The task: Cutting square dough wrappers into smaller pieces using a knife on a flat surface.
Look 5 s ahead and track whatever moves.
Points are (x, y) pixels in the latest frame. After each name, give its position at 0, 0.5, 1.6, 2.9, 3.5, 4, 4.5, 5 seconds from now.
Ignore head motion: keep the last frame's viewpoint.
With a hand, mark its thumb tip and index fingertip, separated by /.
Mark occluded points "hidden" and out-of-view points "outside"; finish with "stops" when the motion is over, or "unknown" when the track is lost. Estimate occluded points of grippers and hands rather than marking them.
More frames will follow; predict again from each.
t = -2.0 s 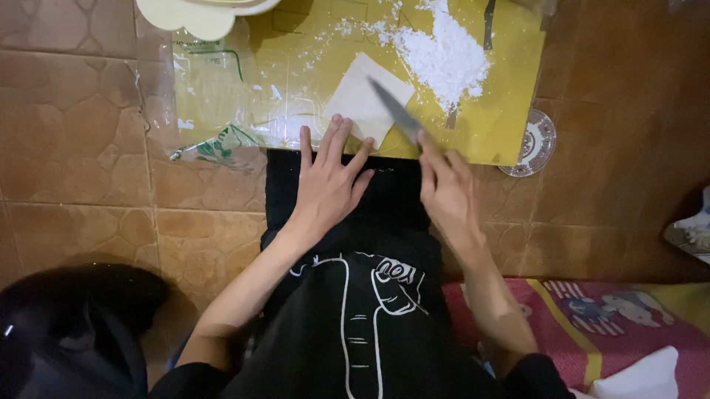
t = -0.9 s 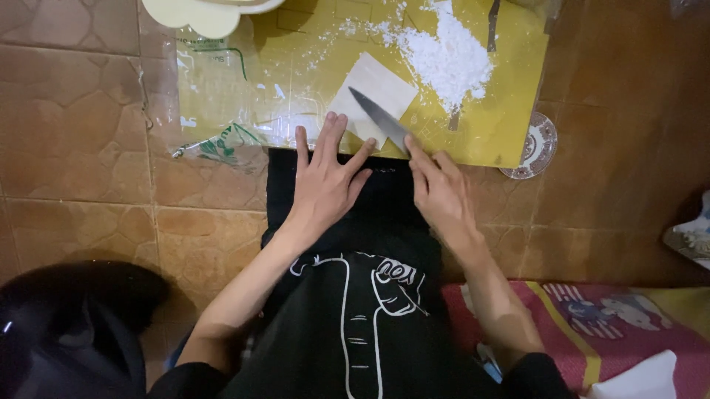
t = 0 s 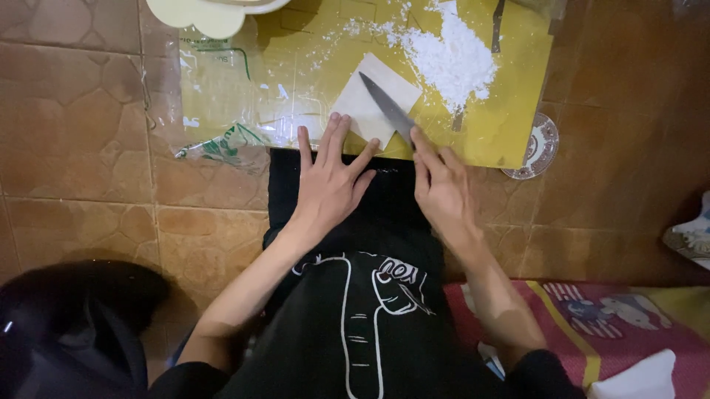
kitchen knife with wooden handle: (402, 122) (385, 146) (435, 116) (440, 112) (449, 124) stops
thin stack of square dough wrappers: (376, 101) (378, 98) (372, 99) (350, 128) outside outside outside hidden
left hand: (375, 170)/(377, 143) (373, 167)/(375, 145) (372, 169)/(378, 141) (350, 111)/(346, 84) outside outside outside outside
right hand: (416, 155)/(411, 132) (405, 179)/(398, 153) (446, 153)/(445, 127) (414, 155)/(417, 122) outside outside outside outside

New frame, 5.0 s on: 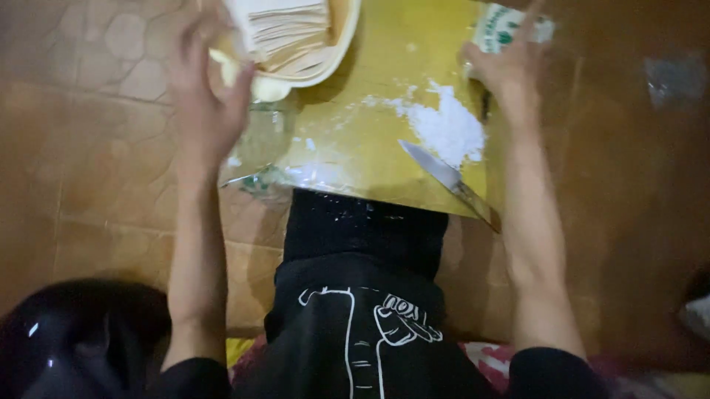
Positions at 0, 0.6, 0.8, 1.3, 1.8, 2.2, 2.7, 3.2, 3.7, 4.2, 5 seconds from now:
kitchen knife with wooden handle: (453, 182) (453, 182) (453, 182) (453, 182) (453, 182) (453, 182) (448, 177) (424, 178) (397, 169) (378, 145) (399, 117)
empty clear plastic bag with green print: (257, 144) (266, 153) (216, 145) (226, 201) stops
plastic-wrapped pack of dough wrappers: (508, 35) (492, 46) (504, 39) (380, 122) (280, 151) (288, 149) (300, 146) (297, 146) (295, 160) (323, 168) (364, 164)
left hand: (249, 62)/(227, 28) (213, 150)/(219, 143) (167, 150)/(170, 142) (194, 198)/(195, 204) (165, 165)/(153, 153) (296, 176)/(269, 128) (324, 173)/(275, 118) (300, 167)/(270, 109) (274, 165)/(284, 122) (279, 168)/(316, 144) (365, 200)/(338, 167)
right hand: (466, 54)/outside (468, 59)/(536, 7) (489, 43)/outside (364, 157)/(393, 58) (291, 189)/(263, 120) (366, 173)/(371, 132) (451, 205)/(457, 178) (433, 205)/(435, 179) (399, 193)/(386, 184) (357, 185)/(367, 161) (384, 149)/(391, 142)

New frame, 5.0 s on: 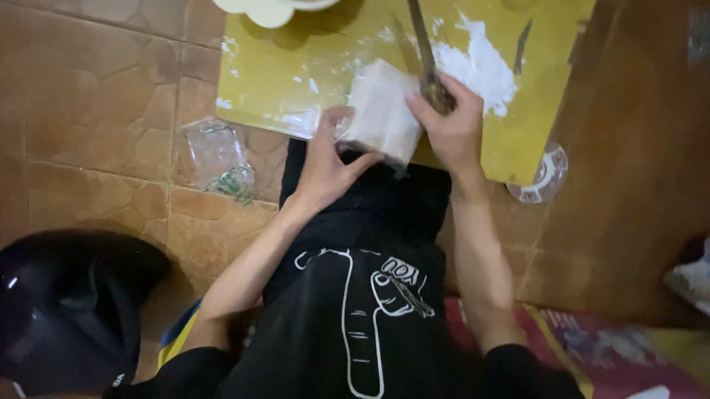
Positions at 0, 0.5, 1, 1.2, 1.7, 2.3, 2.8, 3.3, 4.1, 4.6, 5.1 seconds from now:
kitchen knife with wooden handle: (426, 55) (491, 128) (493, 196) (506, 199) (509, 197) (494, 194) (480, 201) (472, 195) (484, 215) (487, 215) (498, 205)
plastic-wrapped pack of dough wrappers: (383, 112) (393, 108) (418, 112) (426, 112) (429, 111) (426, 108) (423, 106) (423, 110) (435, 113) (435, 111) (434, 105)
left hand: (382, 155)/(352, 116) (361, 137)/(344, 112) (412, 177)/(407, 152) (417, 172)/(409, 147) (421, 166)/(410, 157) (411, 158)/(409, 147) (408, 156)/(406, 148) (412, 164)/(409, 153) (418, 151)/(413, 152) (436, 144)/(430, 147) (428, 147)/(429, 139)
right hand: (408, 94)/(417, 86) (460, 159)/(474, 147) (471, 232)/(476, 207) (471, 230)/(474, 210) (471, 229)/(473, 210) (468, 230)/(466, 210) (463, 241)/(463, 219) (450, 236)/(452, 214) (463, 254)/(468, 226) (463, 254)/(469, 227) (462, 241)/(470, 219)

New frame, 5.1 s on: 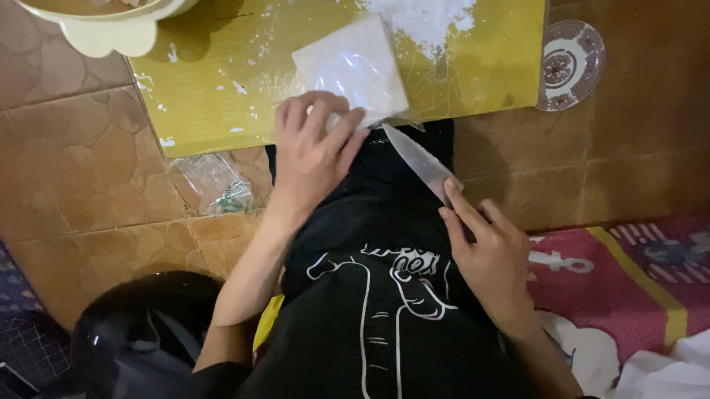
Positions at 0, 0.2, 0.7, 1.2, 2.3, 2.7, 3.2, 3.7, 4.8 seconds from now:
kitchen knife with wooden handle: (440, 181) (444, 175) (439, 168) (425, 122) (422, 111) (416, 103) (404, 94) (439, 80) outside
plastic-wrapped pack of dough wrappers: (349, 73) (350, 71) (352, 74) (364, 88) (376, 92) (371, 85) (371, 82) (382, 84) (386, 92)
left hand: (363, 124)/(359, 115) (373, 118)/(373, 118) (379, 113)/(381, 115) (399, 119)/(399, 121) (404, 119)/(347, 59) (398, 119)/(347, 57) (396, 117)/(347, 56) (411, 117)/(345, 61) (384, 106)/(380, 104)
right hand: (443, 213)/(444, 187) (444, 206)/(447, 181) (437, 199)/(443, 175) (432, 160)/(438, 129) (426, 151)/(443, 139) (416, 138)/(441, 124) (408, 125)/(426, 112) (439, 125)/(456, 118) (429, 41)/(457, 39)

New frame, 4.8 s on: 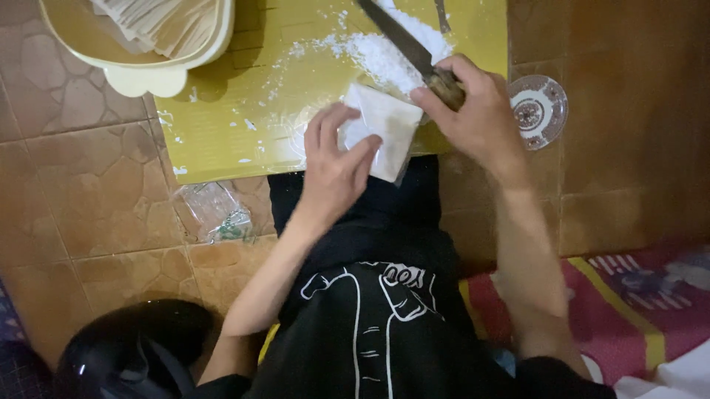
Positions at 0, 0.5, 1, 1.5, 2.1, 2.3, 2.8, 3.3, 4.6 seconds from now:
kitchen knife with wooden handle: (415, 55) (441, 112) (392, 114) (382, 100) (454, 34) (394, 46) (368, 49) (370, 52) (342, 93)
plastic-wrapped pack of dough wrappers: (379, 131) (369, 129) (354, 123) (356, 127) (362, 116) (375, 118) (369, 121) (365, 128) (353, 142)
left hand: (377, 142)/(374, 140) (355, 144)/(377, 141) (367, 138)/(390, 141) (366, 137)/(382, 128) (366, 129)/(374, 137) (375, 148)/(376, 129) (342, 127)/(342, 124) (334, 155)/(338, 154) (378, 180)/(349, 150)
right hand: (414, 91)/(436, 90) (464, 130)/(470, 105) (408, 137)/(421, 121) (396, 115)/(418, 114) (453, 65)/(472, 91) (393, 85)/(413, 67) (374, 85)/(398, 91) (367, 92)/(389, 95) (370, 121)/(372, 105)

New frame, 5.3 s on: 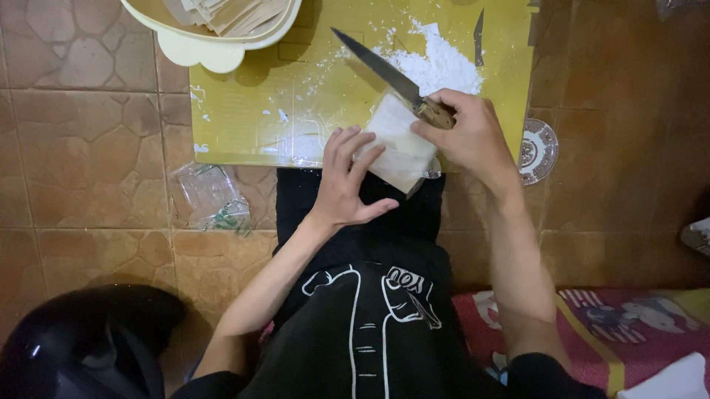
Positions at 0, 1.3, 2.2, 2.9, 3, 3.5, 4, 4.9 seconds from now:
kitchen knife with wooden handle: (402, 85) (278, 92) (284, 95) (306, 105) (321, 101) (333, 74) (309, 61) (406, 71)
plastic-wrapped pack of dough wrappers: (399, 144) (225, 121) (226, 118) (225, 120) (225, 120) (234, 120) (223, 121) (241, 126)
square dough wrapper sheet: hidden hidden (251, 129) (270, 138) (290, 139) (304, 133) (279, 130) (379, 136)
left hand: (403, 208)/(384, 147) (262, 147)/(250, 133) (237, 140)/(245, 142) (288, 166)/(280, 164) (308, 170)/(300, 166) (276, 146)/(252, 130) (269, 151)/(260, 159) (241, 135)/(230, 143)
right hand: (411, 128)/(423, 122) (266, 136)/(277, 128) (268, 139)/(282, 128) (299, 149)/(307, 144) (297, 145)/(316, 145) (306, 126)/(320, 114) (283, 118)/(297, 101) (382, 129)/(394, 117)

